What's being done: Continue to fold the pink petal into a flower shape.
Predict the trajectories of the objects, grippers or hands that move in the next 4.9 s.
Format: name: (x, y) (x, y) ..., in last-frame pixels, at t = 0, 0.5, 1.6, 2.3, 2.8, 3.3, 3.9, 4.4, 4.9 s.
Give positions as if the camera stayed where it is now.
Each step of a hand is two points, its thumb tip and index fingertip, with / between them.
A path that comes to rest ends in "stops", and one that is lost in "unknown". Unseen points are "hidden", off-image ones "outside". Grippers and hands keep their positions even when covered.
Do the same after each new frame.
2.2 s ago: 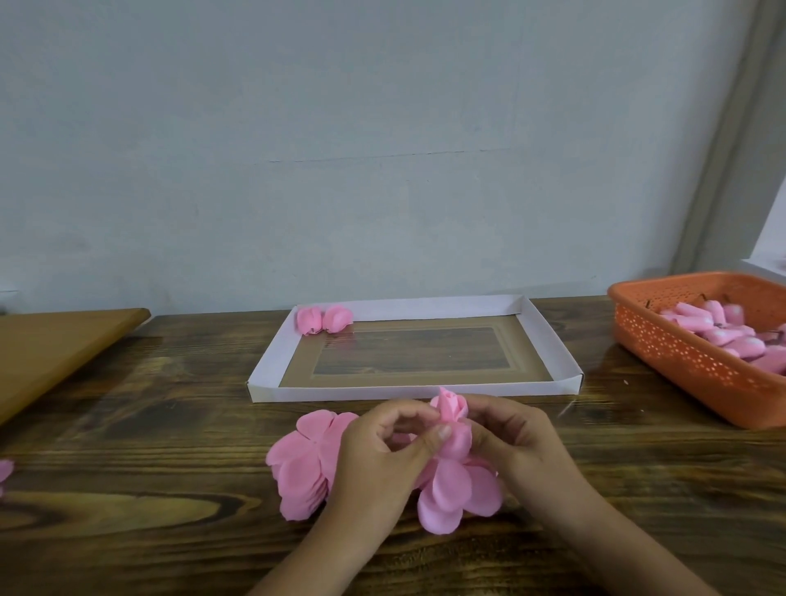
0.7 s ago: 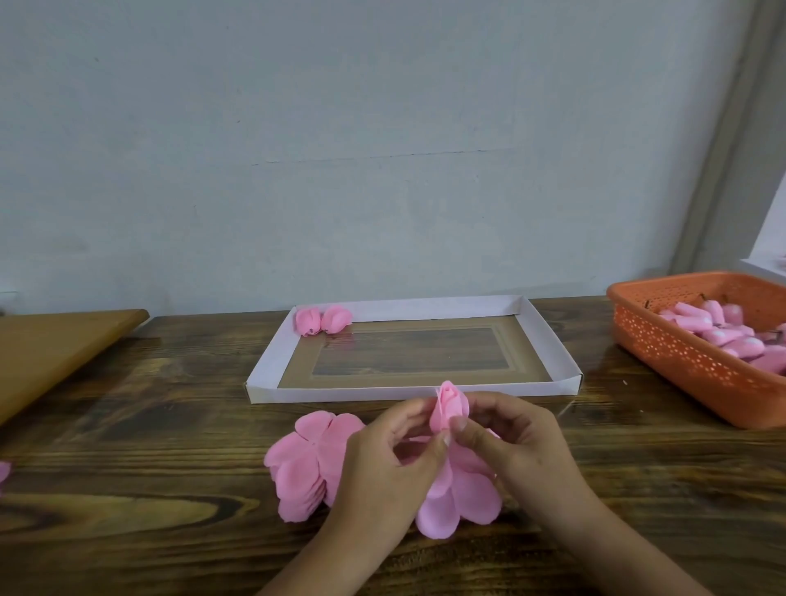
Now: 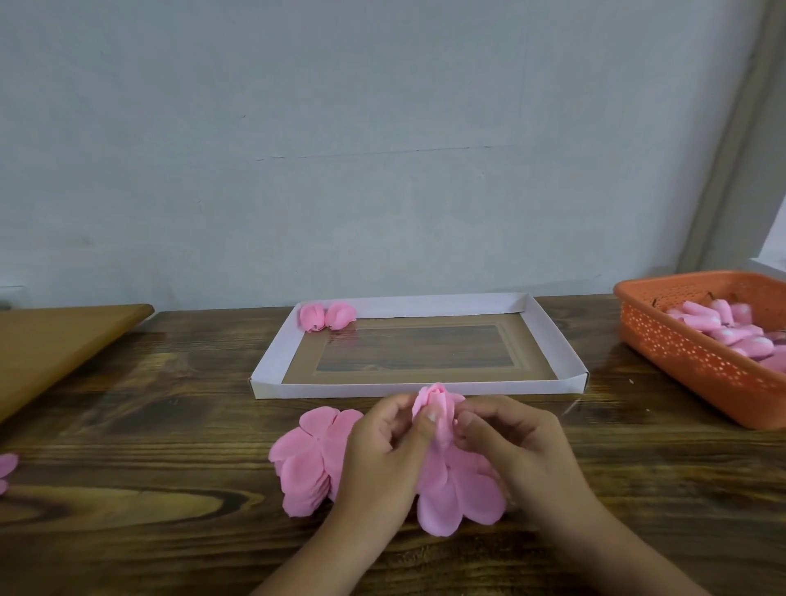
pink fabric rose bud: (437, 415) (449, 417) (444, 416) (454, 418) (479, 396) (449, 418) (457, 411) (451, 418) (455, 418)
left hand: (440, 397)/(449, 395) (443, 404)/(460, 403) (446, 415)/(460, 410) (449, 419)/(459, 415) (442, 436)/(447, 409) (424, 412)/(436, 419) (451, 418)/(454, 394) (425, 409)/(442, 401) (439, 405)/(454, 398)
right hand: (458, 423)/(443, 421) (452, 426)/(439, 397) (461, 424)/(448, 412) (462, 415)/(445, 418) (488, 391)/(471, 383) (456, 419)/(440, 409) (465, 406)/(448, 406) (457, 421)/(442, 413) (455, 420)/(449, 414)

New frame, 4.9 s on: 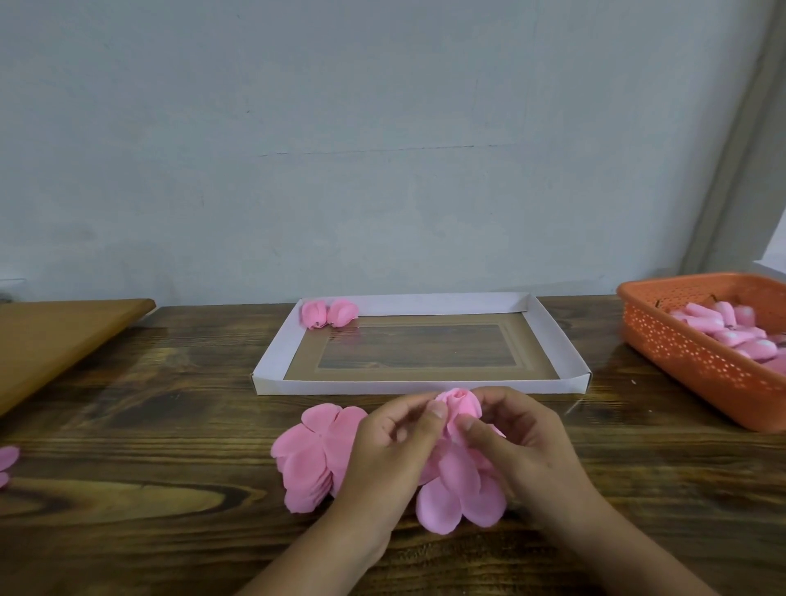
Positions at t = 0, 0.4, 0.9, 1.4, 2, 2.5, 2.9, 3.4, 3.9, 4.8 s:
pink fabric rose bud: (458, 417) (454, 416) (449, 416) (450, 412) (453, 415) (454, 418) (457, 417) (487, 390) (452, 417) (450, 421)
left hand: (442, 403)/(457, 397) (450, 416)/(458, 400) (440, 414)/(453, 401) (451, 420)/(456, 398) (447, 419)/(467, 403) (448, 423)/(459, 408) (445, 412)/(450, 401) (444, 422)/(449, 401) (427, 406)/(425, 391) (418, 398)/(429, 393)
right hand: (458, 418)/(452, 412) (462, 415)/(443, 401) (451, 424)/(435, 402) (461, 420)/(450, 394) (459, 430)/(458, 423) (456, 433)/(438, 413) (464, 415)/(443, 398) (498, 388)/(475, 370) (463, 420)/(440, 406) (457, 424)/(443, 425)

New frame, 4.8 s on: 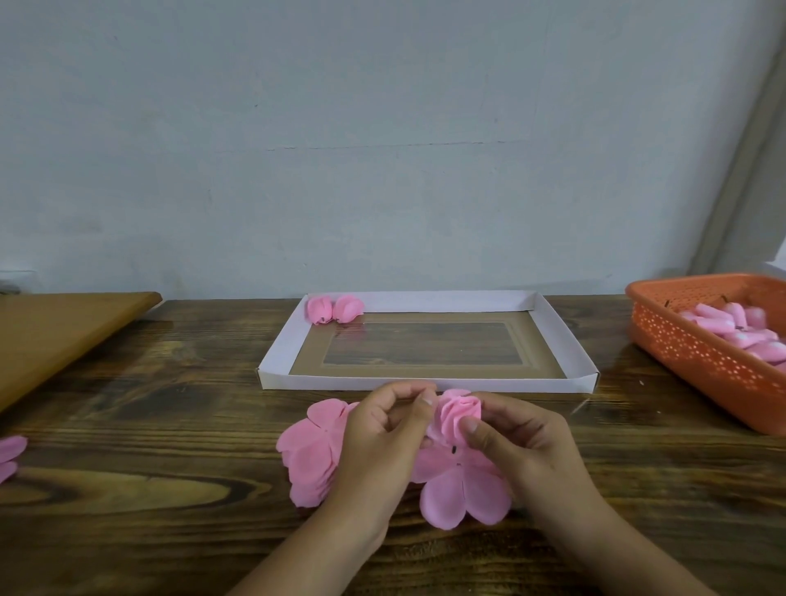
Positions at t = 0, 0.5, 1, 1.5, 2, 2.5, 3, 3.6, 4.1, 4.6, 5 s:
pink fabric rose bud: (457, 418) (463, 412) (464, 415) (464, 417) (469, 410) (477, 402) (473, 403) (467, 406) (468, 401) (469, 403) (463, 413)
left hand: (425, 394)/(437, 389) (444, 424)/(443, 380) (451, 415)/(444, 380) (454, 415)/(440, 382) (454, 413)/(452, 402) (468, 427)/(469, 403) (462, 422)/(460, 385) (453, 419)/(459, 398) (460, 423)/(465, 418) (454, 417)/(465, 417) (452, 409)/(451, 387)
right hand: (464, 421)/(450, 422) (479, 406)/(455, 396) (475, 410)/(451, 408) (471, 412)/(444, 403) (471, 416)/(458, 394) (483, 411)/(466, 389) (478, 410)/(465, 388) (473, 420)/(461, 400) (475, 416)/(462, 397) (471, 414)/(458, 390) (465, 418)/(452, 393)

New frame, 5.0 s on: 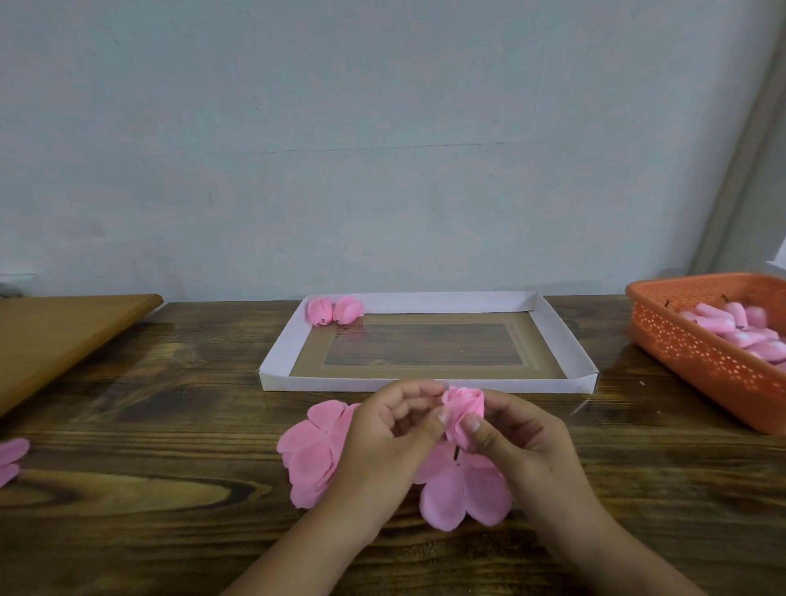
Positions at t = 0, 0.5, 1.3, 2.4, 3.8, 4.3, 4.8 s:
pink fabric rose bud: (462, 414) (461, 416) (463, 413) (462, 414) (463, 416) (463, 417) (453, 427)
left hand: (451, 410)/(450, 389) (451, 411)/(450, 394) (459, 410)/(462, 390) (440, 414)/(447, 407) (442, 408)/(459, 396) (444, 410)/(455, 401) (482, 428)/(481, 390)
right hand: (464, 419)/(451, 394) (462, 421)/(444, 398) (463, 417)/(444, 397) (461, 427)/(448, 405) (456, 431)/(447, 401) (457, 436)/(448, 413) (446, 432)/(433, 415)

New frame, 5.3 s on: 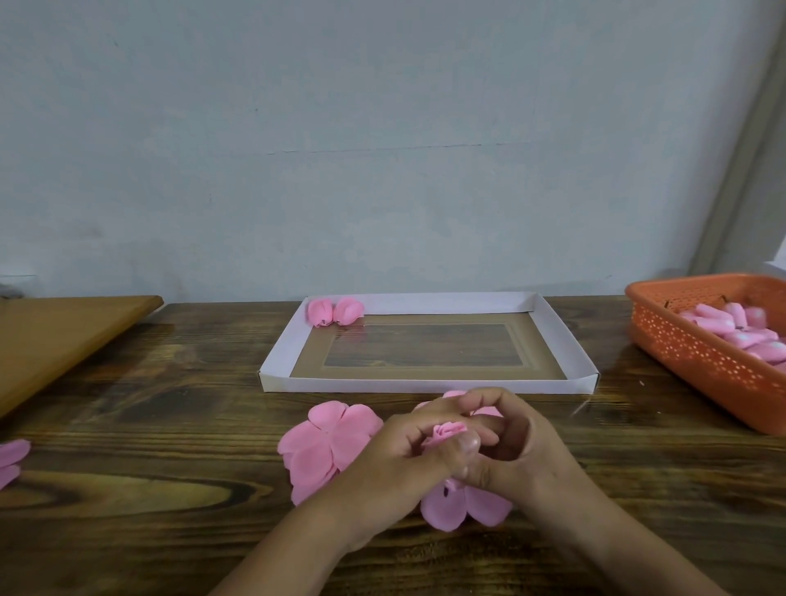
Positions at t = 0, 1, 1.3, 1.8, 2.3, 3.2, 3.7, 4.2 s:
pink fabric rose bud: (450, 441) (425, 427) (425, 440) (419, 458) (417, 455) (422, 471) (425, 511) (423, 552)
left hand: (478, 431)/(501, 431) (411, 381)/(444, 415) (416, 378)/(440, 430) (425, 366)/(421, 442) (421, 382)/(416, 440) (438, 389)/(471, 414) unknown
right hand: (441, 467)/(445, 410) (440, 454)/(430, 422) (441, 460)/(428, 494) (422, 491)/(427, 506) (427, 476)/(428, 519) (419, 464)/(406, 467) (421, 511)/(410, 501) (418, 548)/(405, 509)

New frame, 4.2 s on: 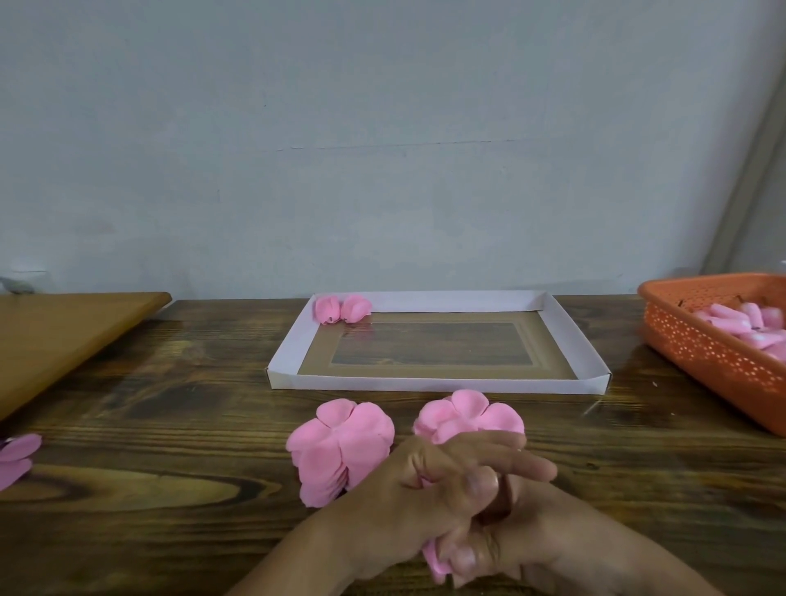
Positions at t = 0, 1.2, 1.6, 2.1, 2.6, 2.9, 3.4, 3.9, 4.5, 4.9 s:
pink fabric rose bud: (436, 553) (496, 410) (533, 368) (529, 372) (519, 377) (495, 397) (484, 407) (475, 419) (475, 412) (475, 408)
flat pink five-lobed petal sheet: (447, 499) (447, 499) (476, 475) (476, 453) (469, 442) (473, 445) (471, 443) (465, 443) (470, 443) (472, 440)
left hand: (504, 457)/(471, 567) (429, 366)/(434, 396) (467, 440)/(439, 454) (460, 413)/(453, 423) (441, 408)/(451, 400) (449, 411)/(460, 403) (453, 404)/(474, 404) (454, 397)/(484, 407) (456, 399)/(480, 403) (480, 415)/(478, 393)
right hand: (430, 548)/(418, 509) (506, 433)/(464, 424) (534, 382)/(509, 371) (535, 390)/(500, 377) (520, 392)/(488, 368) (496, 414)/(468, 393) (480, 426)/(462, 397) (469, 445)/(451, 409) (470, 435)/(456, 399) (471, 430)/(458, 396)

